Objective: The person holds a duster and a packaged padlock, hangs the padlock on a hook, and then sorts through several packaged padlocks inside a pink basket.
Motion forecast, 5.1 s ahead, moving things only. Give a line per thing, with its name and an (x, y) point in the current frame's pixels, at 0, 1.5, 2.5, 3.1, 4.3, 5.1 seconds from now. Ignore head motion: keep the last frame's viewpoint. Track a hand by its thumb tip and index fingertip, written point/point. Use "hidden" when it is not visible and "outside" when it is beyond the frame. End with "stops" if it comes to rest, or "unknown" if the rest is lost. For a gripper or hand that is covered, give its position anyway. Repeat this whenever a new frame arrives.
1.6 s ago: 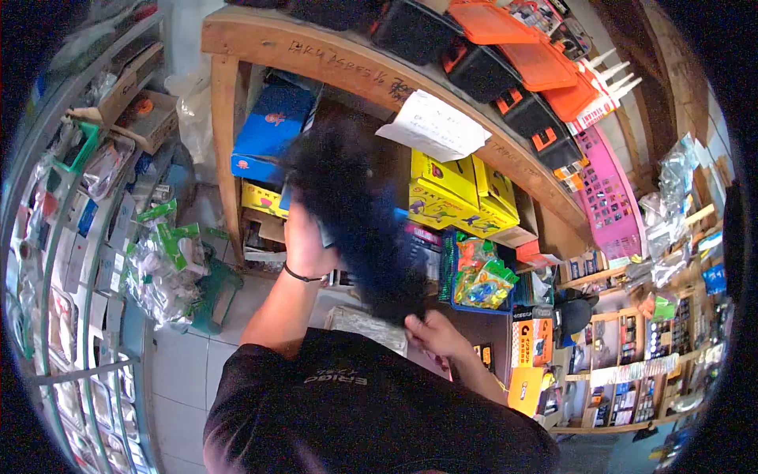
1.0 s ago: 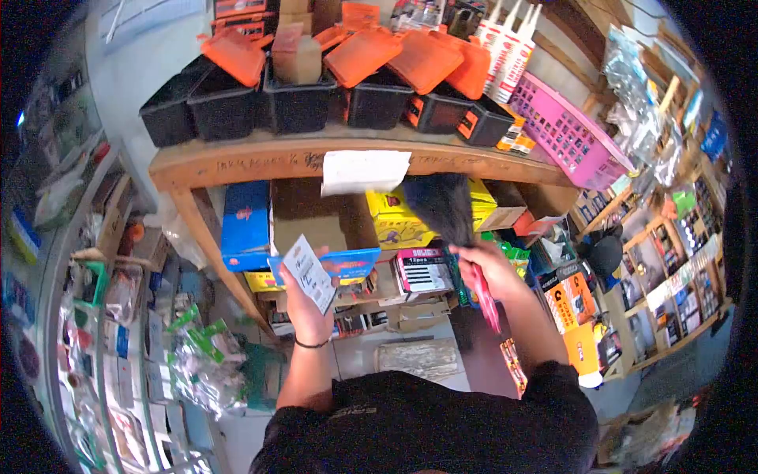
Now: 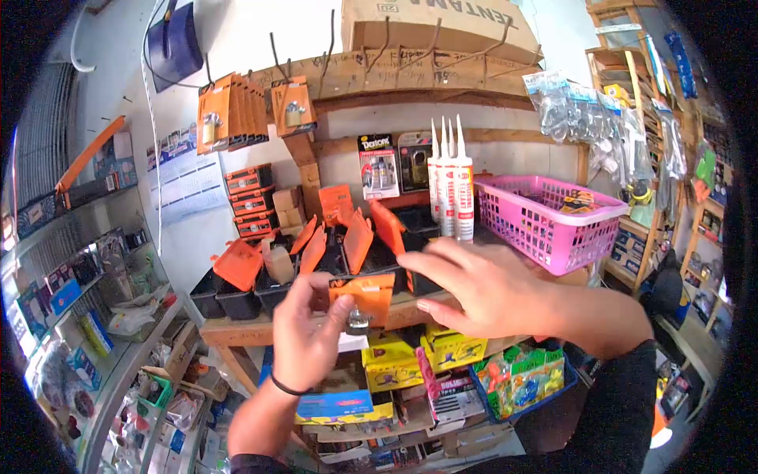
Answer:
small padlock on orange card: (361, 303) (285, 74) (284, 73) (288, 93) (291, 107) (300, 104)
left hand: (349, 297)/(336, 288) (260, 100)/(257, 67) (256, 89)/(261, 62) (258, 139)/(269, 125) (310, 208)/(311, 195) outside
right hand: (432, 305)/(417, 260) (297, 104)/(284, 41) (286, 109)/(264, 55) (295, 125)/(278, 77) (308, 141)/(296, 95) (529, 446)/(530, 441)

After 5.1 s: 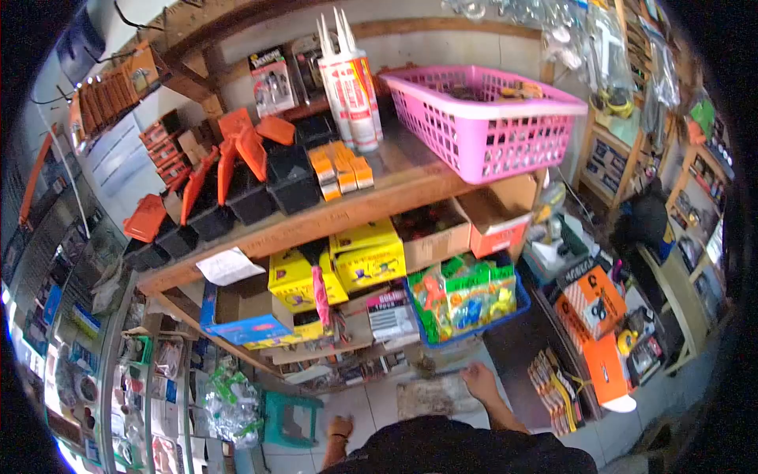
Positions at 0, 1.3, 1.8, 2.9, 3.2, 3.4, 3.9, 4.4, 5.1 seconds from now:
left hand: (348, 417)/(343, 414) (387, 418)/(394, 413) (421, 348)/(426, 344) (484, 68)/(485, 66) (443, 84)/(440, 84) (447, 79)/(440, 81) (442, 111)/(431, 119) (440, 117)/(427, 114) (441, 112)/(430, 108)
right hand: (462, 381)/(466, 375) (472, 353)/(474, 352) (511, 292)/(514, 294) (510, 68)/(505, 64) (479, 84)/(479, 82) (484, 99)/(480, 99) (483, 109)/(479, 111) stops

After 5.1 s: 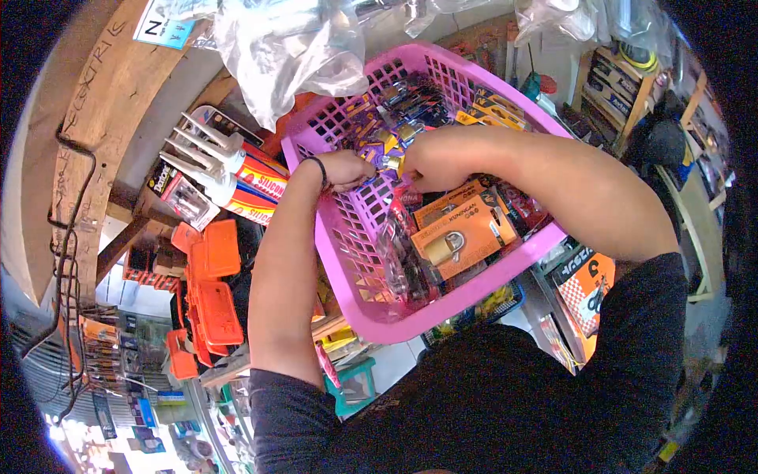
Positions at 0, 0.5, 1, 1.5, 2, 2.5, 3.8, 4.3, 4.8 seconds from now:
black feather duster with pink handle: (322, 353) (322, 353) (322, 353) (322, 353) (322, 353) (322, 353) (322, 353) (322, 353) (335, 390)
large brass padlock on orange card: (457, 239) (457, 239) (457, 239) (457, 239) (467, 241) (413, 209) (325, 452) (332, 444) (340, 438)
small padlock on purple and yellow card: (383, 155) (385, 154) (383, 161) (394, 163) (398, 151) (398, 151) hidden hidden hidden
left hand: (373, 176)/(354, 185) (374, 174)/(357, 184) (375, 167)/(361, 174) (388, 165)/(383, 172) (436, 256)/(415, 239) (374, 216)/(373, 223) (306, 445)/(333, 443) (311, 439)/(338, 434) (318, 436)/(339, 427)
right hand: (419, 192)/(424, 182) (419, 187)/(419, 178) (421, 190)/(426, 179) (423, 204)/(438, 177) (476, 245)/(464, 206) (425, 188)/(412, 166) (318, 444)/(318, 443) (323, 401)/(328, 393) (343, 400)/(345, 404)

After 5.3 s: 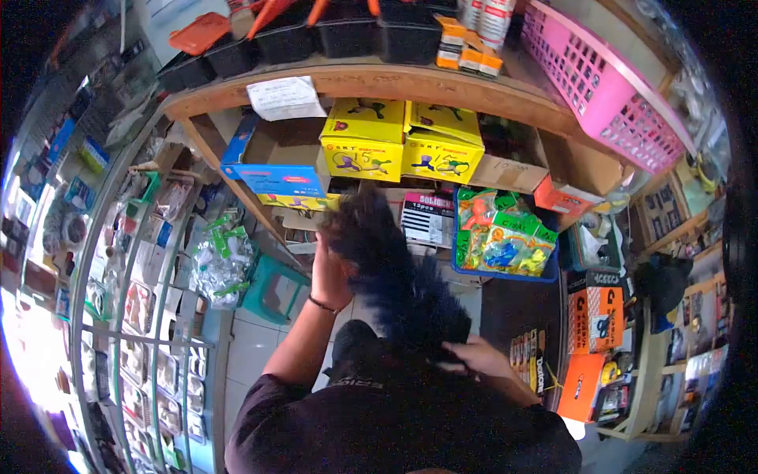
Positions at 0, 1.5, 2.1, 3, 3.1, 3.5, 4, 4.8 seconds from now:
black feather duster with pink handle: (403, 290) (410, 295) (413, 288) (430, 274) (427, 284) (435, 273) (420, 287) (422, 297)
large brass padlock on orange card: hidden (402, 219) hidden hidden (426, 221) (383, 220) (395, 219) (414, 217)
left hand: (318, 232)/(352, 221) (364, 214)/(414, 202) (362, 208)/(413, 194) (368, 199)/(425, 187) (369, 203)/(429, 190) (363, 204)/(415, 187) (366, 210)/(425, 198) (372, 210)/(416, 193)
right hand: (443, 336)/(434, 344) (442, 336)/(432, 344) (444, 332)/(436, 341) (459, 326)/(442, 338) (457, 329)/(440, 340) (454, 334)/(440, 342) (452, 335)/(439, 346) (453, 340)/(453, 343)

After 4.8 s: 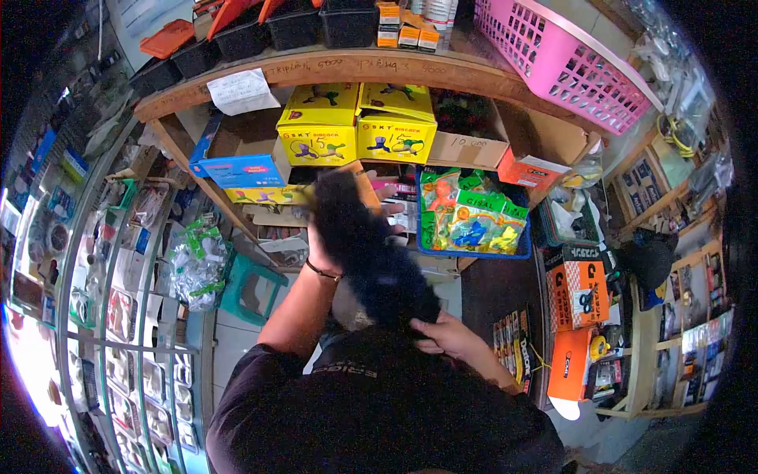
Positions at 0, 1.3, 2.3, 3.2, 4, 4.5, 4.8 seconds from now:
black feather duster with pink handle: (379, 273) (407, 239) (327, 196) (331, 182) (313, 187) (310, 202) (310, 191)
large brass padlock on orange card: (361, 190) (352, 186) (266, 124) (256, 156) (250, 159) (256, 138) (254, 142)
left hand: (315, 182)/(359, 164) (332, 161)/(373, 155) (248, 125)/(284, 110) (237, 144)/(266, 126) (243, 146)/(266, 128) (234, 140)/(267, 122) (240, 141)/(272, 123)
right hand: (415, 314)/(416, 319) (411, 298)/(413, 307) (343, 243)/(351, 241) (333, 227)/(341, 240) (318, 234)/(326, 245) (323, 236)/(330, 247) (315, 232)/(321, 240)

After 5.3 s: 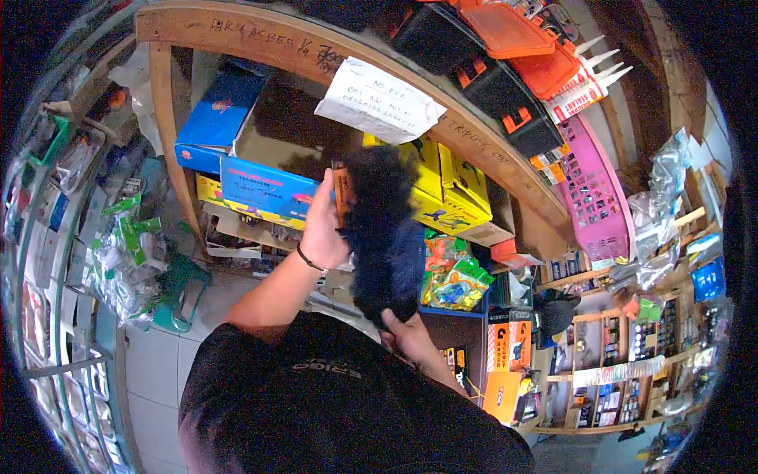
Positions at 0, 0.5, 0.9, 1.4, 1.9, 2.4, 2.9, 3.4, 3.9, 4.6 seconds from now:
black feather duster with pink handle: (386, 249) (394, 248) (379, 263) (393, 256) (394, 254) (367, 261) (367, 261) (391, 259) (412, 273) (435, 331)
large brass padlock on orange card: (345, 194) (347, 201) (348, 201) (348, 201) (350, 201) (369, 188) (362, 196) (355, 206) (394, 234) (510, 279)
left hand: (329, 172)/(373, 162) (331, 174)/(382, 171) (330, 176)/(379, 173) (329, 176)/(375, 169) (337, 178)/(383, 173) (333, 177)/(385, 180) (329, 175)/(381, 167) (340, 177)/(391, 175) (377, 208)/(428, 209) (498, 279)/(517, 280)
right hand: (382, 312)/(376, 314) (389, 313)/(386, 313) (385, 319)/(386, 325) (381, 324)/(385, 334) (384, 317)/(385, 333) (383, 318)/(383, 329) (383, 316)/(383, 324) (389, 316)/(385, 308) (404, 334)/(397, 335) (448, 372)/(435, 376)

